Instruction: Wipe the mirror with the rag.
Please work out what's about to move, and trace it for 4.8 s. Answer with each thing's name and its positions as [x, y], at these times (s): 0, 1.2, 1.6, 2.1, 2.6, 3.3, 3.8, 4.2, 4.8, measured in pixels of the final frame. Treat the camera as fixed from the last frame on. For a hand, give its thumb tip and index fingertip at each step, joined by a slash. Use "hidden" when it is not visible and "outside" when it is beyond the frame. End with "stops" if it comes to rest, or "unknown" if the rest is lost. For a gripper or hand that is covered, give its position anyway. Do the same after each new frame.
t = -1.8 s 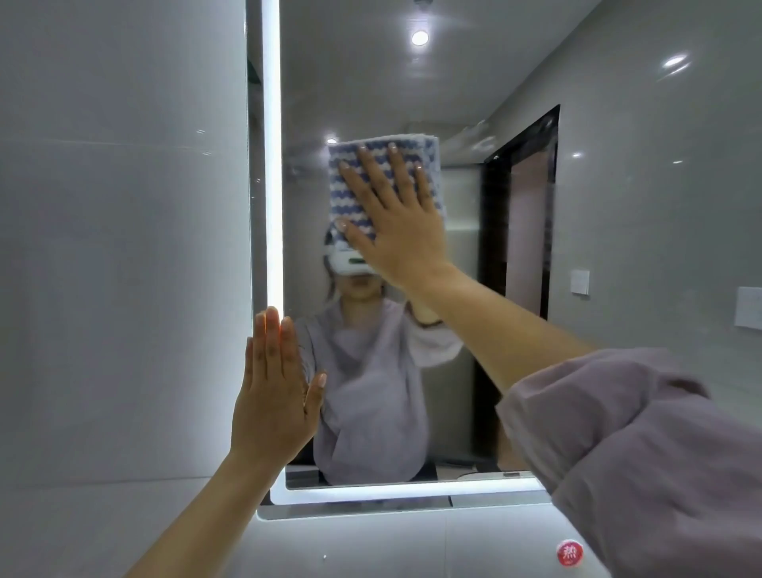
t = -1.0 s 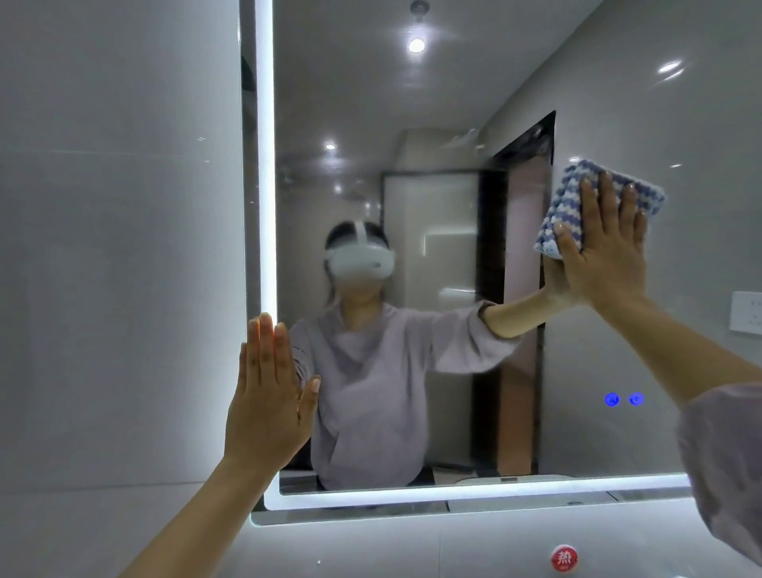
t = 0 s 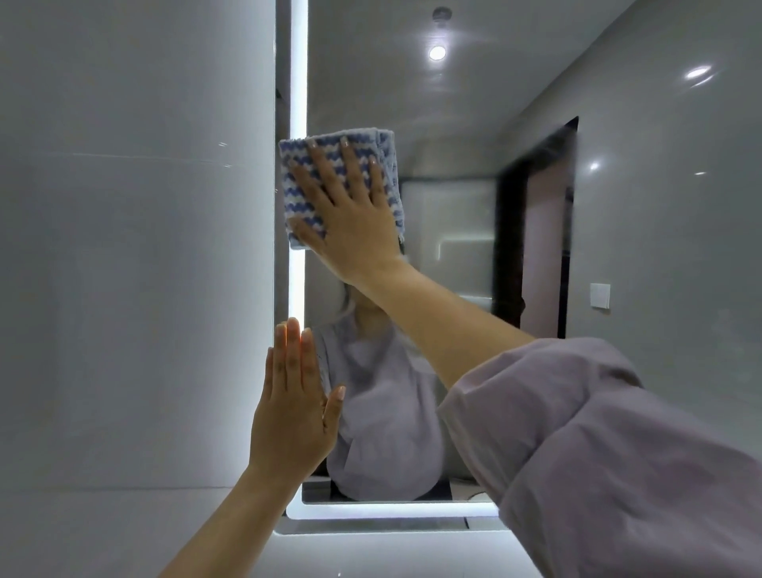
blue and white striped rag: [342, 188] [616, 170] [498, 139] [346, 153] [433, 141] [593, 118] [393, 92] [383, 99] [534, 87]
left hand: [343, 382]/[303, 332] [341, 383]/[303, 334] [341, 382]/[304, 331] [338, 381]/[302, 332] [340, 382]/[301, 332] [340, 382]/[303, 333] [341, 385]/[303, 332] [356, 351]/[306, 301] [375, 276]/[317, 210]
right hand: [295, 222]/[304, 162] [570, 181]/[603, 134] [445, 152]/[476, 97] [295, 185]/[308, 125] [385, 169]/[399, 109] [545, 116]/[585, 75] [339, 111]/[360, 52] [333, 125]/[346, 62] [489, 107]/[517, 43]

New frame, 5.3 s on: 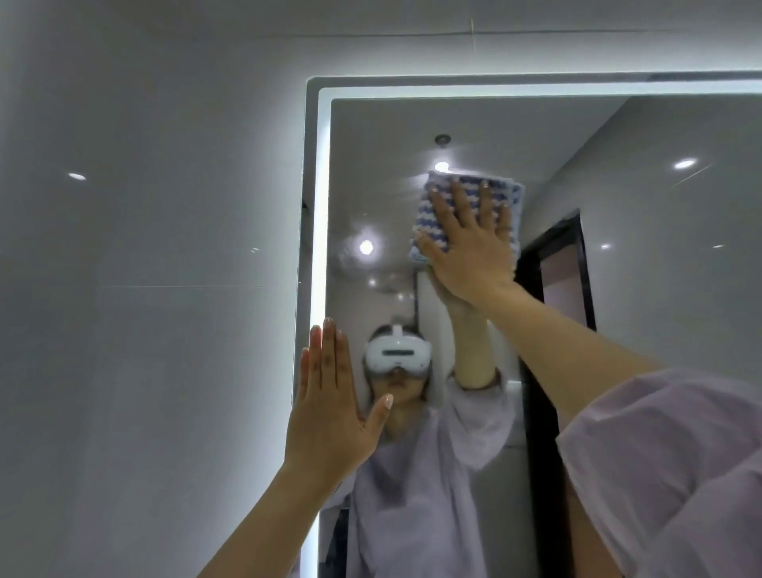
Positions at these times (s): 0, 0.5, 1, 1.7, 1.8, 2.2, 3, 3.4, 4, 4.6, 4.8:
blue and white striped rag: [468, 220] [354, 253] [552, 250] [466, 332] [466, 334] [550, 346] [691, 355] [692, 359] [680, 388] outside outside
left hand: [392, 390]/[336, 330] [394, 390]/[339, 328] [389, 395]/[336, 331] [390, 396]/[336, 332] [390, 397]/[336, 332] [388, 397]/[335, 333] [563, 419]/[490, 356] [629, 424]/[551, 355] [624, 426]/[562, 365] [620, 428]/[557, 367] [619, 428]/[556, 368]
right hand: [421, 232]/[440, 184] [313, 282]/[320, 227] [515, 267]/[526, 220] [425, 353]/[434, 303] [425, 357]/[432, 306] [517, 365]/[522, 316] [644, 378]/[655, 320] [648, 387]/[652, 327] [638, 415]/[637, 355] outside/[747, 372] outside

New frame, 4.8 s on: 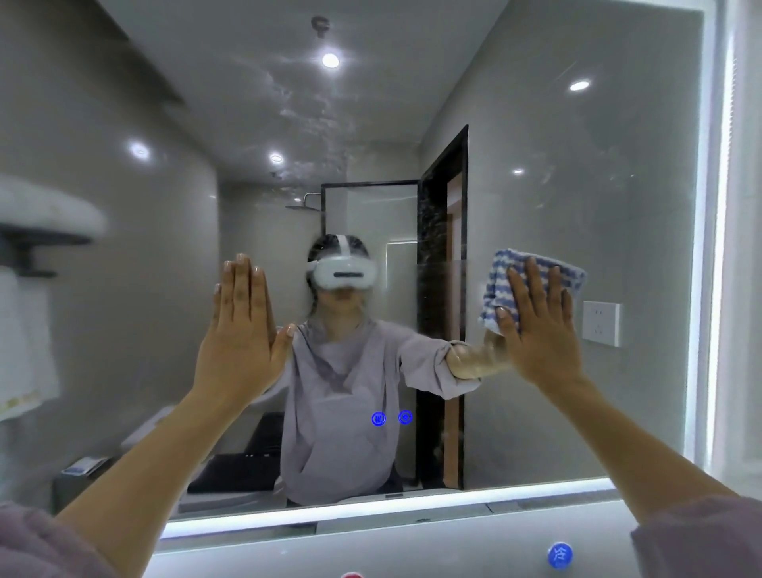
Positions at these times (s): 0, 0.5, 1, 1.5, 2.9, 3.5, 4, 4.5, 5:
blue and white striped rag: [531, 296] [459, 294] [334, 276] [437, 267] [340, 239] [519, 238] [444, 234] [318, 209] [419, 198]
right hand: [498, 307]/[513, 270] [422, 301]/[443, 259] [295, 294]/[299, 248] [405, 279]/[411, 240] [306, 261]/[308, 215] [486, 243]/[506, 205] [407, 239]/[428, 196] [280, 233]/[281, 182] [386, 212]/[393, 167]

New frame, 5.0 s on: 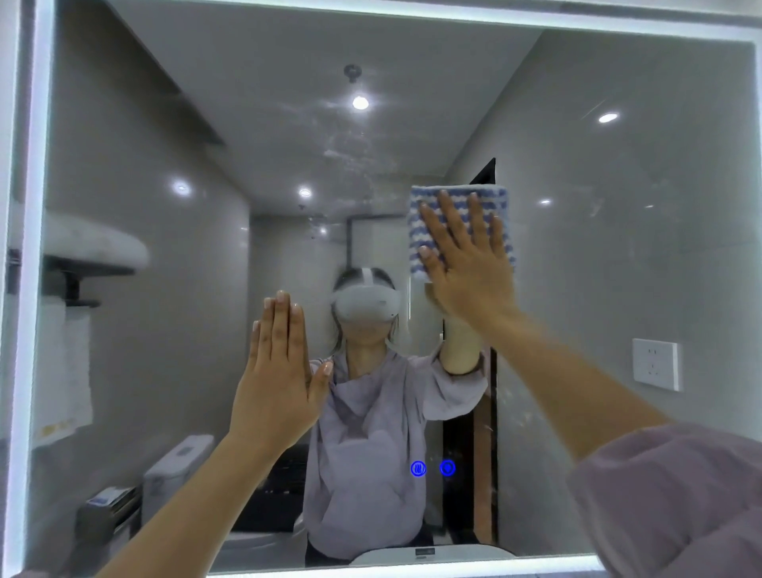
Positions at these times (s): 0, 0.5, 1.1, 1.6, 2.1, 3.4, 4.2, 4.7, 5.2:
blue and white striped rag: [461, 234] [567, 244] [365, 271] [421, 276] [563, 276] [384, 186] [431, 177] [291, 182] [432, 136]
right hand: [426, 248]/[434, 203] [533, 246]/[554, 210] [324, 290]/[331, 241] [387, 298]/[390, 253] [529, 281]/[551, 244] [348, 206]/[354, 155] [391, 184]/[413, 134] [249, 206]/[249, 156] [391, 143]/[407, 96]

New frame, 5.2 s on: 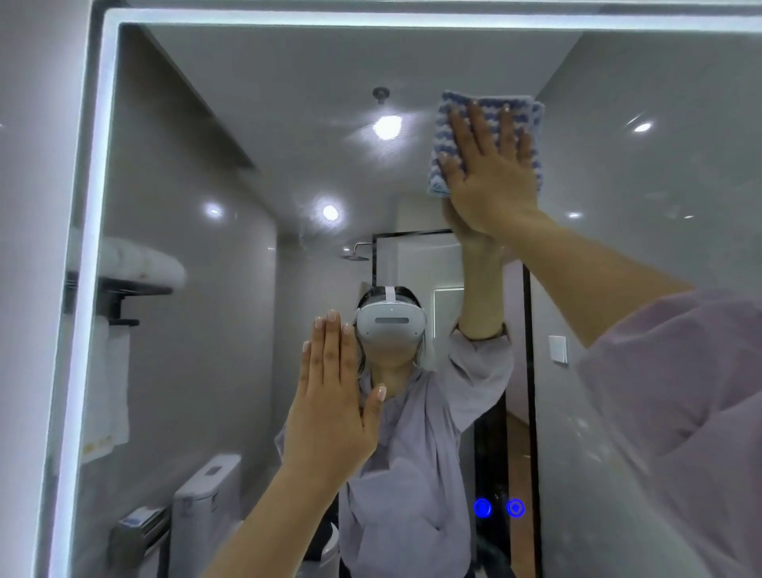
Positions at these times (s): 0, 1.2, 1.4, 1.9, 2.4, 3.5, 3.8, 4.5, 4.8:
blue and white striped rag: [487, 145] [412, 273] [476, 288] [590, 321] [497, 406] [654, 420] [652, 421] [615, 472] outside
left hand: [380, 383]/[341, 325] [380, 383]/[342, 323] [382, 385]/[342, 324] [382, 383]/[341, 325] [384, 384]/[341, 325] [460, 433]/[407, 370] [523, 439]/[461, 369] [532, 434]/[479, 368] [537, 432]/[480, 367]
right hand: [444, 155]/[460, 107] [378, 300]/[376, 251] [440, 317]/[440, 269] [549, 329]/[563, 285] [453, 421]/[467, 367] [609, 445]/[614, 388] [607, 445]/[608, 390] [562, 493]/[575, 434] outside/[576, 540]

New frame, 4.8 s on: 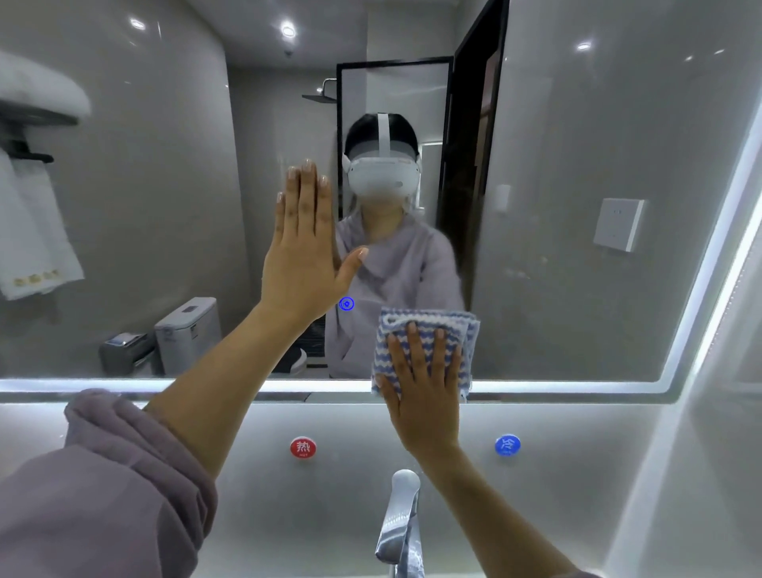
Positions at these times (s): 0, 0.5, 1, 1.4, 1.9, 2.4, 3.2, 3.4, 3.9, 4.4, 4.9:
blue and white striped rag: [425, 354] [426, 336] [429, 288] [425, 358] [524, 355] [620, 350] [451, 268] [469, 262] [597, 227] [458, 225] [435, 238]
right hand: [384, 371]/[400, 329] [382, 352]/[403, 306] [383, 304]/[404, 259] [394, 378]/[396, 339] [493, 368]/[500, 327] [584, 355]/[613, 322] [415, 290]/[420, 245] [437, 285]/[440, 240] [555, 238]/[577, 192] [410, 237]/[438, 183] [393, 261]/[404, 211]

